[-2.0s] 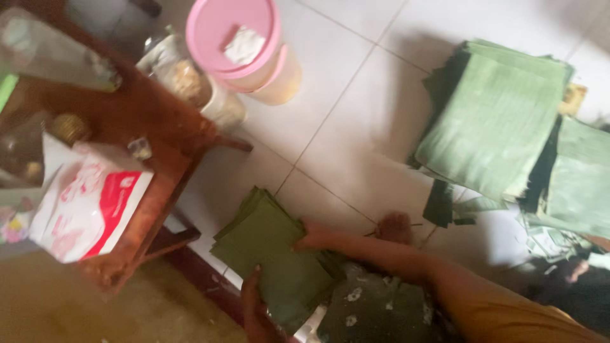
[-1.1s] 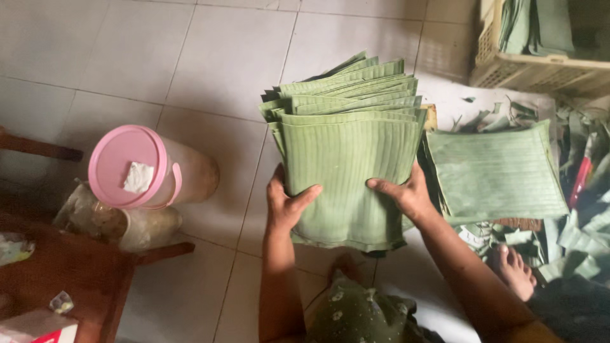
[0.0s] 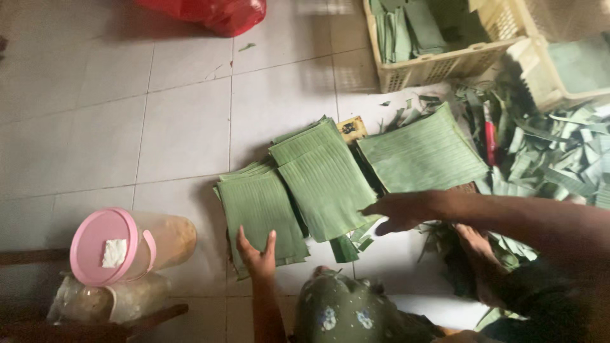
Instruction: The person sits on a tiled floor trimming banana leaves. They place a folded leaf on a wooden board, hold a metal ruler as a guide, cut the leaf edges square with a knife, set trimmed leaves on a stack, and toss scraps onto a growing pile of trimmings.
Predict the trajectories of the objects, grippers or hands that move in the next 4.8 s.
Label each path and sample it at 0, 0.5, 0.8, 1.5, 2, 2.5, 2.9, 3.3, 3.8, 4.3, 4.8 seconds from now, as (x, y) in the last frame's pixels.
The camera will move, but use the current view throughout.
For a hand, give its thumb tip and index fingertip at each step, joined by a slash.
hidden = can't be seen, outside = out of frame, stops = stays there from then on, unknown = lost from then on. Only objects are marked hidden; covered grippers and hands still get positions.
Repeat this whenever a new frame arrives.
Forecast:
stack of banana leaves with uneven edges: (421, 155) (421, 155) (421, 155) (421, 155) (419, 161) (420, 163) (418, 169) (418, 160) stops
metal ruler: hidden hidden hidden hidden hidden hidden (462, 124) (462, 124) (467, 159) (433, 164) (441, 171)
left hand: (275, 233)/(242, 225) (334, 286)/(353, 254) (376, 305)/(384, 261) (411, 227)/(427, 238) (377, 161)/(355, 165) (419, 134)/(406, 118) (432, 139)/(421, 129) (447, 177)/(437, 147) (441, 185)/(432, 153) (439, 175)/(423, 141) (442, 186)/(432, 147)
right hand: (374, 236)/(357, 209) (528, 244)/(487, 196) (546, 256)/(492, 220) (545, 260)/(499, 221) (467, 225)/(473, 225) (454, 174)/(441, 192) (451, 179)/(438, 199) (472, 188)/(468, 201) (479, 193)/(485, 188) (459, 211)/(462, 210) (488, 147)/(496, 142)

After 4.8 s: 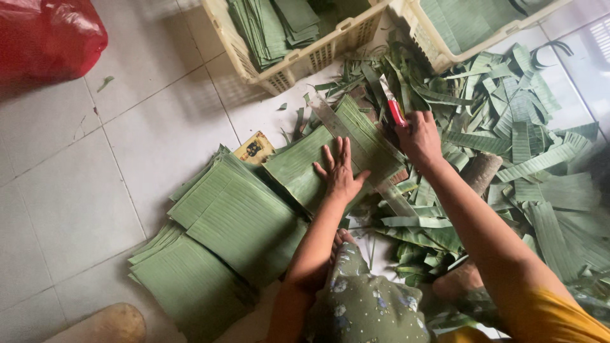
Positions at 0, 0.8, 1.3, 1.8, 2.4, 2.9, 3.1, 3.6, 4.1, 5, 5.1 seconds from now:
red utility knife: (394, 107) (417, 186) (397, 158) (357, 132) (400, 132) (408, 181) (408, 182) (415, 160) (411, 153) (410, 181) (410, 180)
left hand: (369, 171)/(345, 136) (372, 177)/(345, 135) (369, 178)/(344, 134) (364, 178)/(348, 138) (369, 180)/(347, 135) (372, 179)/(346, 136) (373, 179)/(346, 136) (326, 145)/(294, 127) (320, 155)/(294, 141) (372, 179)/(349, 138) (373, 179)/(349, 137)
right hand: (395, 125)/(403, 115) (400, 201)/(414, 188) (393, 170)/(400, 162) (351, 146)/(353, 140) (385, 149)/(402, 147) (397, 197)/(411, 191) (397, 196)/(410, 190) (393, 176)/(402, 181) (393, 170)/(400, 173) (400, 194)/(404, 190) (400, 190)/(406, 184)

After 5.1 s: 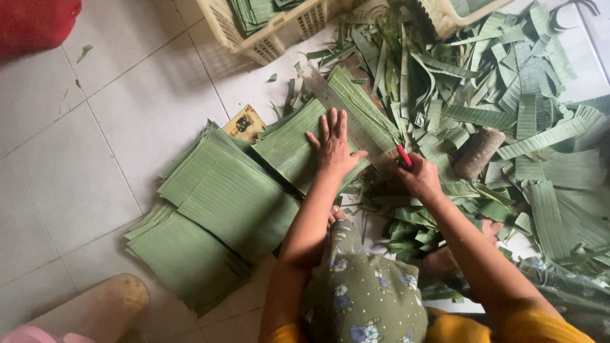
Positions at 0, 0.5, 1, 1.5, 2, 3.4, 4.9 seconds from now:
red utility knife: (403, 156) (351, 104) (347, 103) (394, 160) (362, 113) (374, 119) (354, 101)
right hand: (393, 166)/(400, 159) (349, 119)/(359, 108) (342, 113)/(354, 108) (399, 177)/(406, 168) (363, 128)/(372, 120) (373, 134)/(384, 127) (348, 114)/(353, 110)

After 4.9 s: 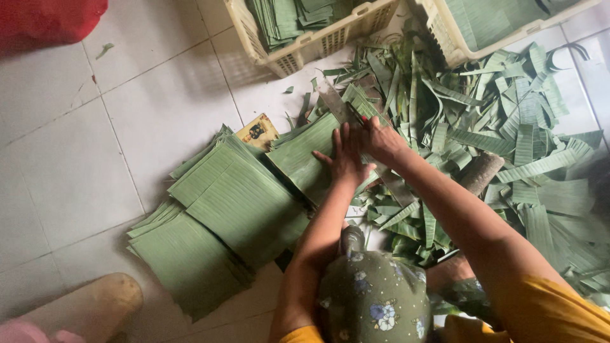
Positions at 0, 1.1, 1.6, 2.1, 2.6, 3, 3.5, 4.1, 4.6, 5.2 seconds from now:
metal ruler: (367, 146) (364, 148) (360, 147) (361, 141) (361, 142) (363, 146) (359, 141) stops
red utility knife: (365, 119) (357, 115) (389, 160) (455, 156) (463, 141) stops
wide banana leaf strip: hidden (380, 93) (380, 93) (380, 93) (380, 93) (380, 93) (380, 93) (376, 96) (391, 38) (372, 110)
right hand: (358, 131)/(363, 127) (349, 121)/(364, 117) (387, 170)/(395, 164) (446, 169)/(466, 157) (524, 275)/(514, 257) (511, 241)/(504, 227) (535, 252)/(526, 247) (377, 97)/(372, 83) (401, 53)/(401, 54) (361, 138)/(384, 112)

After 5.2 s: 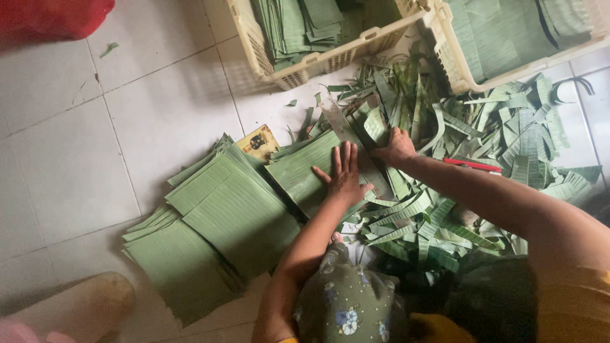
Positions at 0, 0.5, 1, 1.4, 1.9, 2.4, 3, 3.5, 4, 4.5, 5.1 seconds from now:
metal ruler: (359, 155) (361, 155) (361, 155) (364, 172) stops
wide banana leaf strip: (377, 126) (384, 111) hidden hidden hidden hidden hidden hidden hidden hidden hidden
bunch of banana leaf strips: (383, 151) (390, 145) (452, 136) (473, 113) (443, 143) (435, 195) (424, 197) (429, 190) (411, 185) (418, 174) (411, 168)
left hand: (372, 188)/(351, 144) (371, 188)/(350, 145) (371, 186)/(350, 138) (437, 134)/(404, 107) (427, 132)/(441, 109) (424, 152)/(434, 134) (403, 153)/(410, 121) (421, 153)/(416, 131) (389, 143)/(400, 128) (391, 143)/(404, 129) (394, 144)/(389, 124)
right hand: (365, 153)/(390, 127) (375, 142)/(393, 116) (438, 143)/(434, 119) (460, 124)/(459, 83) (438, 183)/(441, 112) (427, 153)/(433, 126) (447, 146)/(438, 133) (424, 159)/(421, 143) (455, 118)/(486, 71) (422, 166)/(416, 143) (423, 154)/(428, 134)

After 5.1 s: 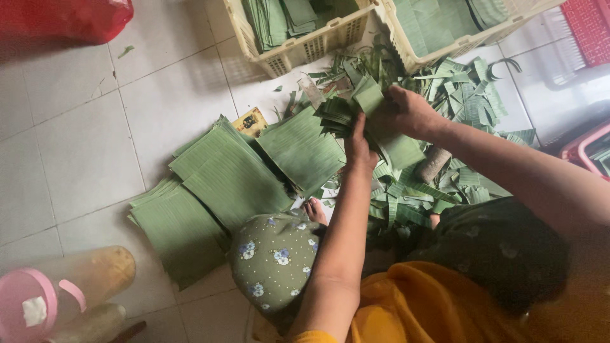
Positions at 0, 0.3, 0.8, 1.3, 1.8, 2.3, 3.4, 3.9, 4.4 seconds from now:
left hand: (359, 111)/(357, 100) (340, 112)/(359, 103) (348, 112)/(364, 99) (346, 114)/(370, 105) (353, 113)/(370, 105) (354, 111)/(375, 106) (367, 118)/(378, 99) (362, 116)/(379, 104) (361, 115)/(377, 100)
right hand: (382, 117)/(386, 102) (382, 114)/(376, 91) (388, 107)/(379, 100) (377, 130)/(378, 109) (386, 112)/(383, 105) (375, 130)/(377, 108) (452, 96)/(465, 93) (385, 129)/(389, 107) (400, 99)/(399, 77)

